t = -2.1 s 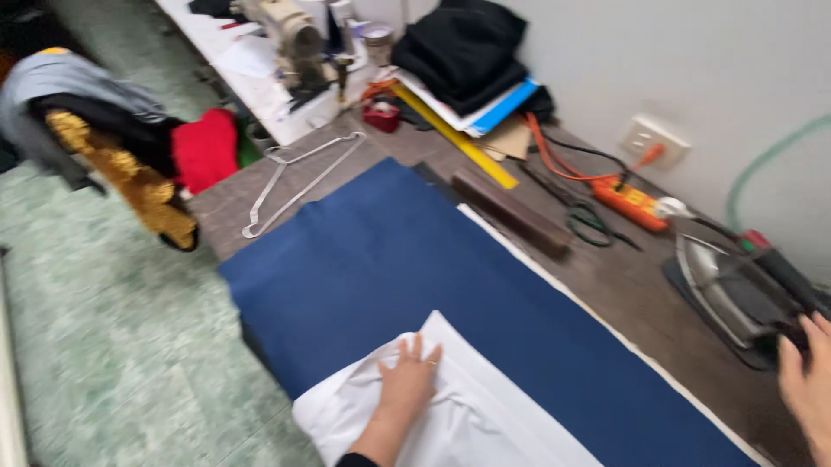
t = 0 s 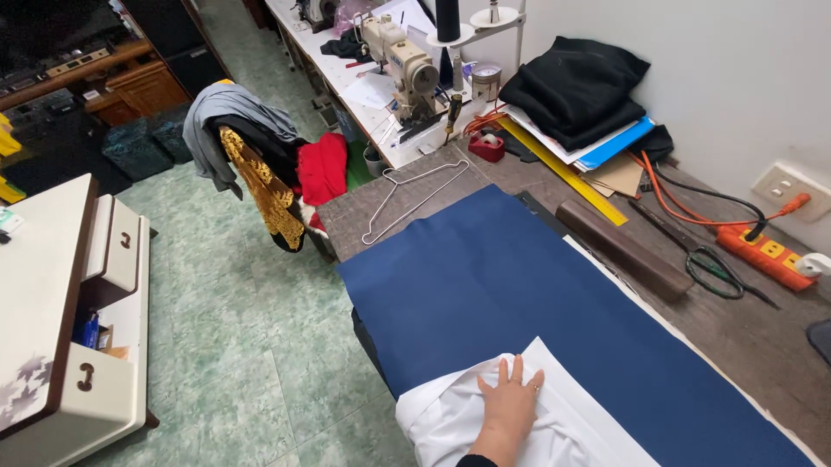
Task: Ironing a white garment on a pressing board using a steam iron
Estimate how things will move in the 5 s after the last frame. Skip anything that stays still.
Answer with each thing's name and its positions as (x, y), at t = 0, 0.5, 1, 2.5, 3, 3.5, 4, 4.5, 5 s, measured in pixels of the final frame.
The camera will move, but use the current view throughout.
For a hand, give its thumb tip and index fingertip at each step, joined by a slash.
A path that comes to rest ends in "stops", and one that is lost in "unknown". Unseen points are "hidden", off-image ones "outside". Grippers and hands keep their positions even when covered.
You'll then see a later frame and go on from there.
white shirt: (532, 422) (535, 423) (539, 451) outside outside (573, 462) (571, 456) outside (558, 463)
steam iron: hidden hidden outside outside (737, 455) (729, 457) (729, 457) outside outside
left hand: (522, 405)/(540, 373) (521, 405)/(541, 372) (529, 412)/(540, 373) (529, 416)/(541, 373) (533, 416)/(540, 372) (503, 404)/(517, 362) (507, 408)/(518, 366) (528, 421)/(540, 374) (540, 422)/(544, 374)

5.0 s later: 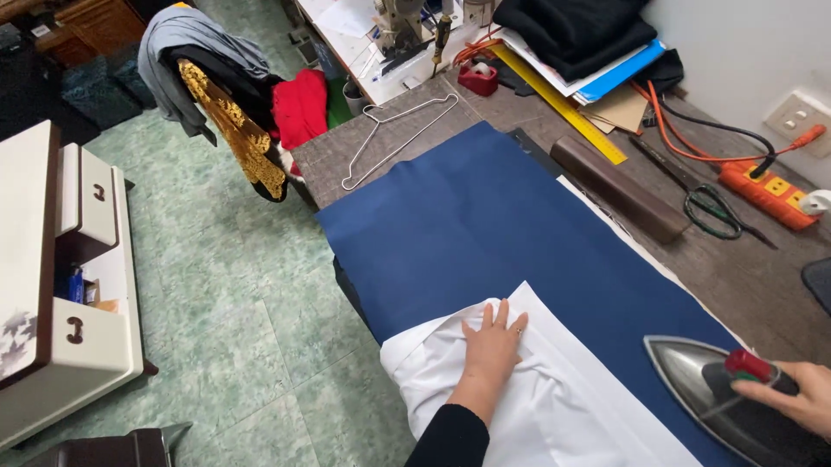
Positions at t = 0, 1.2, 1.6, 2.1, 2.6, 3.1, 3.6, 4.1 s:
white shirt: (532, 396) (539, 418) (527, 412) (531, 429) (538, 430) (543, 414) (539, 410) (537, 400)
steam iron: (727, 396) (765, 446) (614, 373) (571, 337) (702, 446) outside (795, 431) outside
left hand: (517, 359)/(523, 314) (513, 356)/(518, 315) (498, 346)/(498, 328) (488, 352)/(491, 329) stops
right hand: (739, 383)/(749, 391) (775, 408)/(797, 436) (593, 339)/(645, 367) (550, 302)/(595, 328) (688, 412)/(747, 457) outside (816, 381)/outside outside

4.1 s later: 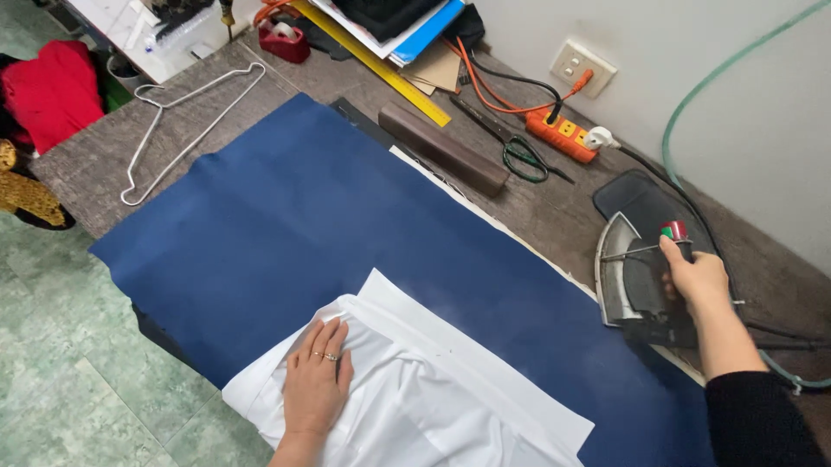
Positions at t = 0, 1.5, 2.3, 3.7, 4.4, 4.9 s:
white shirt: (403, 389) (402, 387) (404, 388) (407, 381) (388, 386) (365, 360)
steam iron: (645, 279) (650, 286) (651, 286) outside outside outside
left hand: (347, 354)/(345, 327) (344, 355)/(344, 329) (341, 359)/(340, 331) (330, 336)/(334, 313) stops
right hand: (663, 240)/(680, 261) (456, 339)/(454, 344) (672, 258)/(688, 263) outside outside outside

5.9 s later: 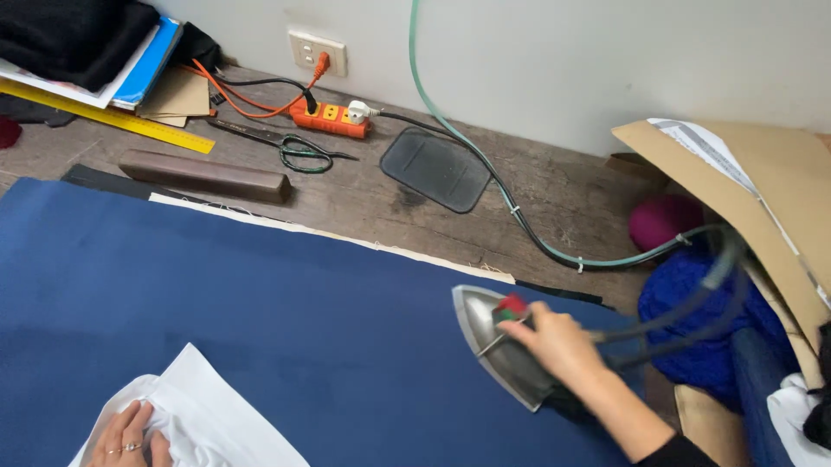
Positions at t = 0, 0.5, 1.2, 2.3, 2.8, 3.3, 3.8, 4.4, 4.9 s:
white shirt: (195, 422) (198, 434) outside outside outside outside outside outside outside
steam iron: (517, 350) (611, 388) (626, 401) stops
left hand: (157, 431)/(148, 405) (163, 433)/(148, 400) (170, 396)/(140, 378) unknown
right hand: (502, 327)/(535, 328) (608, 351)/(630, 362) outside outside unknown

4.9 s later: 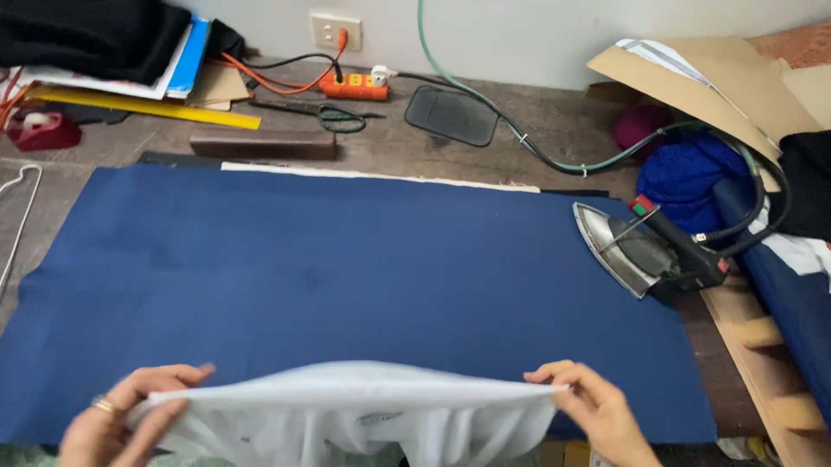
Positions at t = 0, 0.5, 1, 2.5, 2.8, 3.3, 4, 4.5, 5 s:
white shirt: (364, 415) (389, 324) (398, 326) (409, 321) (406, 319) (415, 317) (406, 319) stops
steam iron: (647, 249) (647, 249) (647, 249) (647, 249) (647, 249) (647, 249) (609, 248) (539, 256) (479, 245)
left hand: (182, 398)/(186, 399) (243, 271)/(234, 278) (300, 277)/(290, 286) (334, 268)/(345, 265) (379, 277)/(368, 269) (385, 286)/(362, 284) (382, 281)/(362, 283) (379, 280)/(360, 280) (367, 286)/(349, 282)
right hand: (556, 392)/(554, 395) (546, 319)/(544, 326) (504, 304)/(517, 312) (513, 299)/(530, 309) (512, 299)/(527, 308) (559, 267)/(561, 271) (602, 233)/(609, 241) (523, 282)/(548, 259) (456, 266)/(489, 247)

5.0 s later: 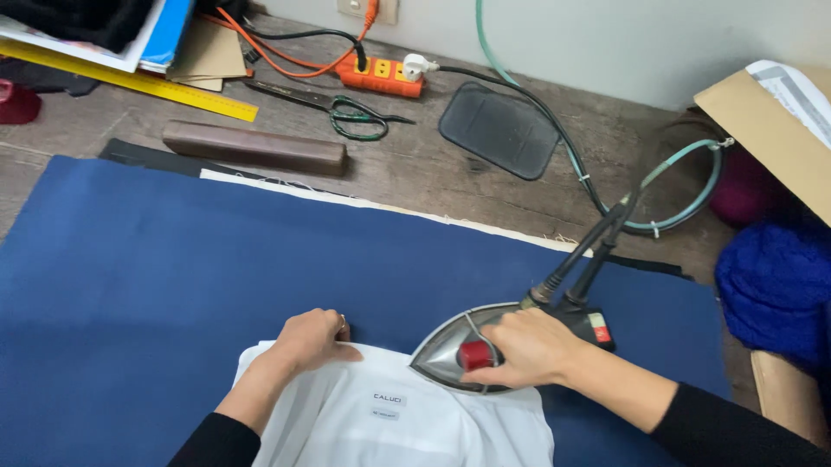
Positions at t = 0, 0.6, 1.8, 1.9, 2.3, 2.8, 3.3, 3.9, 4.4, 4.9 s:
white shirt: (396, 418) (364, 417) (367, 429) (366, 430) (342, 445) outside outside outside outside outside
steam iron: (500, 348) (394, 345) (547, 334) (554, 311) (542, 225) (550, 237) (550, 237) (550, 237) (550, 237) hidden
left hand: (354, 359)/(334, 351) (282, 333)/(261, 346) (239, 363)/(230, 355) (237, 365)/(231, 356) (223, 376)/(229, 371) (274, 427)/(281, 418) outside outside unknown
right hand: (465, 380)/(512, 355) (355, 363)/(392, 342) (525, 310)/(558, 304) (539, 269)/(568, 280) (535, 180)/(556, 199) (360, 393)/(351, 381) outside outside outside outside

